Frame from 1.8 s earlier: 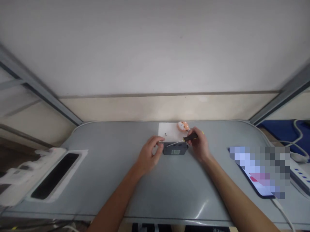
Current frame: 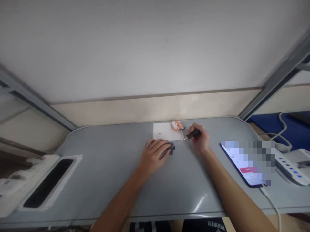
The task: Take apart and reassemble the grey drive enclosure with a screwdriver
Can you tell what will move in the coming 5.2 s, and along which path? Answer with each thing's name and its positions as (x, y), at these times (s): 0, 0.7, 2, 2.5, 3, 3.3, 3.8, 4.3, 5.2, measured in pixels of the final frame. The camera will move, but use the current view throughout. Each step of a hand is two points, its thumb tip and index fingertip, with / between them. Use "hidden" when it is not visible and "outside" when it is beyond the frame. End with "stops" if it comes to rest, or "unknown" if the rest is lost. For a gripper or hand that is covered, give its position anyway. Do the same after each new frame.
black and yellow screwdriver: (189, 136) (189, 133) (184, 129) (187, 130) (189, 129) (188, 132) (180, 136) (180, 136) (178, 130)
left hand: (168, 148)/(172, 147) (168, 149)/(172, 149) (162, 149)/(162, 144) (165, 144)/(163, 147) (166, 163)/(168, 148) (162, 147)/(164, 152) (156, 144)/(159, 143) (161, 149)/(162, 146) (161, 150)/(162, 146)
right hand: (194, 125)/(193, 132) (194, 123)/(193, 129) (193, 121)/(188, 127) (194, 121)/(191, 127) (197, 120)/(194, 126) (195, 121)/(192, 128) (186, 124)/(183, 132) (185, 125)/(183, 132) (182, 125)/(178, 129)

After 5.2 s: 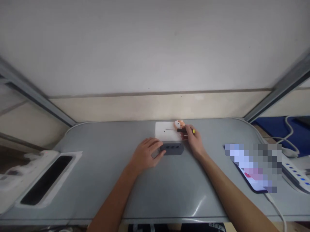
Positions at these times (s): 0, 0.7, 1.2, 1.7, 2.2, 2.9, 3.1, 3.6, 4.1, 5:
black and yellow screwdriver: (182, 130) (200, 134) (198, 134) (197, 134) (198, 135) (200, 133) (202, 131) (201, 155) (182, 160) (184, 157)
left hand: (164, 150)/(164, 146) (177, 148)/(178, 143) (178, 149)/(178, 144) (178, 150)/(179, 146) (178, 149)/(178, 146) (175, 151)/(177, 142) (167, 152)/(169, 145) (170, 146)/(171, 146) (168, 146)/(172, 145) (167, 143)/(170, 145)
right hand: (186, 125)/(182, 129) (208, 124)/(207, 129) (205, 125)/(203, 130) (205, 125)/(202, 131) (205, 125)/(202, 131) (208, 124)/(207, 130) (210, 122)/(209, 127) (204, 142)/(204, 153) (183, 151)/(182, 160) (185, 146)/(184, 156)

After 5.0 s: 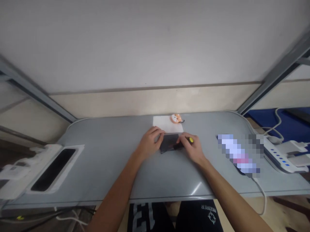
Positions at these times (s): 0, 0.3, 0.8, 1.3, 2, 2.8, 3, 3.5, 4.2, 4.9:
black and yellow screwdriver: (179, 145) (186, 136) (187, 131) (192, 129) (182, 134) (180, 143) (181, 143) (182, 141) (187, 134) (190, 130)
grey enclosure cover: (170, 142) (171, 142) (170, 142) (170, 142) (159, 150) (159, 150) (159, 151) (160, 151) (160, 152) (158, 149)
left hand: (163, 134)/(166, 136) (168, 142)/(168, 140) (160, 125)/(160, 127) (168, 143)/(169, 135) (159, 136)/(163, 139) (161, 138)/(165, 140) (161, 138)/(165, 140) (165, 143)/(168, 143) (168, 144)/(169, 147) (160, 130)/(161, 128)
right hand: (180, 136)/(179, 145) (192, 128)/(188, 135) (195, 125)/(190, 130) (201, 120)/(195, 126) (186, 124)/(183, 131) (180, 130)/(180, 140) (182, 129)/(182, 139) (183, 128)/(183, 138) (192, 123)/(190, 131) (196, 121)/(193, 127)

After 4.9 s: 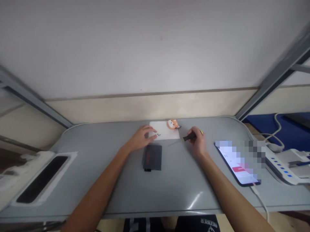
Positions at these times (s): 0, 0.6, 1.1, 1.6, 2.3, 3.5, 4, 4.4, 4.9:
black and yellow screwdriver: (186, 138) (191, 149) (190, 144) (177, 150) (180, 148) (187, 137) (190, 134) (195, 133) (186, 144)
grey enclosure cover: (153, 157) (162, 155) (168, 153) (175, 153) (184, 153) (185, 152) stops
grey enclosure base tray: hidden hidden hidden (159, 157) (164, 158) (162, 156) (166, 155) (168, 152) (165, 153)
green circuit board: hidden hidden hidden (159, 152) (165, 154) (166, 153) (168, 151) (169, 151) (165, 150)
left hand: (156, 137)/(157, 134) (161, 164)/(163, 146) (165, 167)/(165, 149) (161, 170)/(165, 144) (164, 162)/(168, 147) (164, 138)/(164, 140) (174, 151)/(175, 139) (172, 158)/(176, 143) (169, 158)/(170, 141)
right hand: (192, 128)/(190, 135) (190, 134)/(192, 144) (195, 133)/(192, 142) (180, 140)/(178, 150) (184, 136)/(184, 146) (196, 128)/(190, 134) (200, 125)/(194, 131) (207, 125)/(198, 130) (189, 132)/(188, 140)

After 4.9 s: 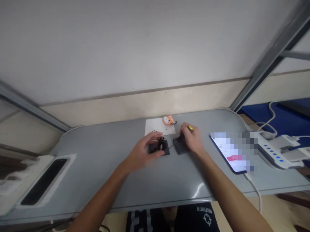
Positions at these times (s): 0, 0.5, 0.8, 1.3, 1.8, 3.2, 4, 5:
black and yellow screwdriver: (180, 139) (183, 136) (183, 133) (188, 129) (185, 128) (173, 129) stops
grey enclosure cover: (182, 145) (182, 145) (182, 145) (182, 145) (182, 145) (182, 145) (182, 145) (171, 144)
grey enclosure base tray: (161, 149) (160, 147) (163, 149) (159, 149) (155, 147) stops
green circuit board: (159, 145) (167, 170) (162, 165) stops
left hand: (164, 153)/(164, 137) (169, 162)/(168, 152) (166, 144)/(167, 144) (160, 134)/(162, 132) (147, 144)/(150, 143) (145, 145)/(147, 142) (144, 143)/(147, 142) (143, 142)/(145, 141)
right hand: (182, 127)/(182, 135) (187, 123)/(185, 132) (191, 121)/(187, 129) (197, 120)/(192, 124) (196, 122)/(189, 126) (173, 133)/(171, 132) (171, 132)/(170, 132) (178, 124)/(176, 130)

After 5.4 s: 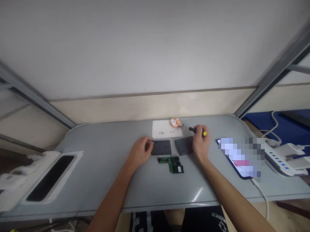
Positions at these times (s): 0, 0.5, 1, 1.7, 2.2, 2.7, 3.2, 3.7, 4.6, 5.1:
black and yellow screwdriver: (192, 130) (193, 130) (197, 126) (186, 166) (177, 149) (177, 150) (184, 126) (187, 125) (188, 128) (184, 131)
green circuit board: (173, 164) (173, 164) (173, 164) (170, 161) (166, 147) (165, 148) (167, 148) stops
left hand: (152, 143)/(152, 142) (151, 143)/(152, 144) (151, 142)/(152, 145) (150, 144)/(153, 142) (151, 145)/(154, 143) (150, 145)/(153, 143) (170, 154)/(172, 143) (170, 156)/(172, 144) (169, 156)/(172, 144) (167, 145)/(168, 141)
right hand: (199, 126)/(194, 129) (200, 127)/(196, 129) (204, 128)/(198, 129) (176, 168)/(172, 161) (170, 153)/(167, 148) (171, 153)/(166, 146) (199, 115)/(186, 123) (196, 116)/(188, 125) (197, 116)/(189, 126) (192, 117)/(186, 128)

